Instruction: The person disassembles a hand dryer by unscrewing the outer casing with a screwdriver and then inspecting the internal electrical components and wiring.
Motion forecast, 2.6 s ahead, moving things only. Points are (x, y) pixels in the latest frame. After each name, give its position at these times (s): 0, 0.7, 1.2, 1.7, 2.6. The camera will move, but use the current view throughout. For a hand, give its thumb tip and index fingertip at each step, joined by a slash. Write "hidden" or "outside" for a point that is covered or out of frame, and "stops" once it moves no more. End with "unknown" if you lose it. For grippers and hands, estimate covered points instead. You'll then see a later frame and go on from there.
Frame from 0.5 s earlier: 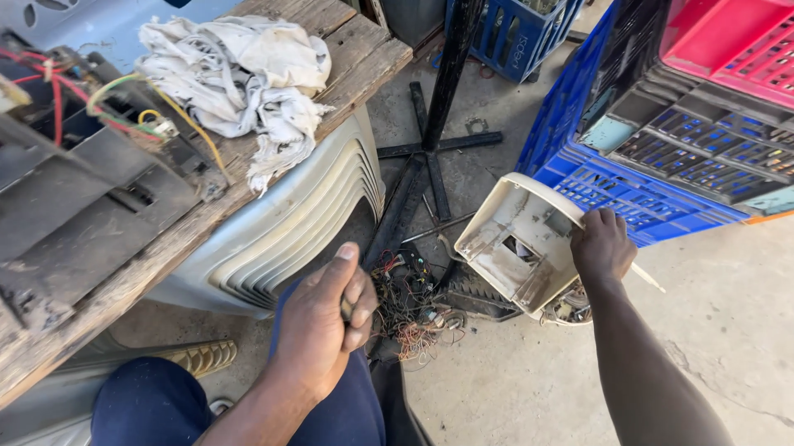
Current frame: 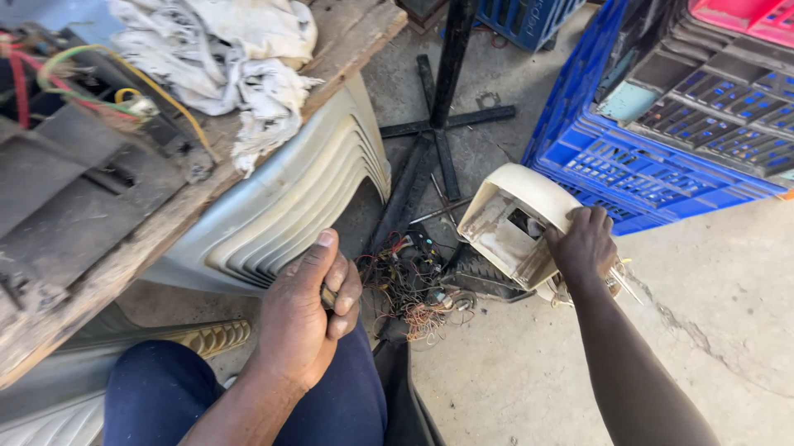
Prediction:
cream plastic dryer casing: (517, 228) (499, 246) hidden hidden hidden
handful of small metal screws and parts: (328, 297) (192, 359) (37, 367) outside outside
left hand: (329, 234)/(335, 281) (175, 284)/(193, 336) outside/(9, 333) outside outside
right hand: (548, 229)/(571, 217) (534, 196)/(546, 193) (46, 364)/(18, 306) outside outside

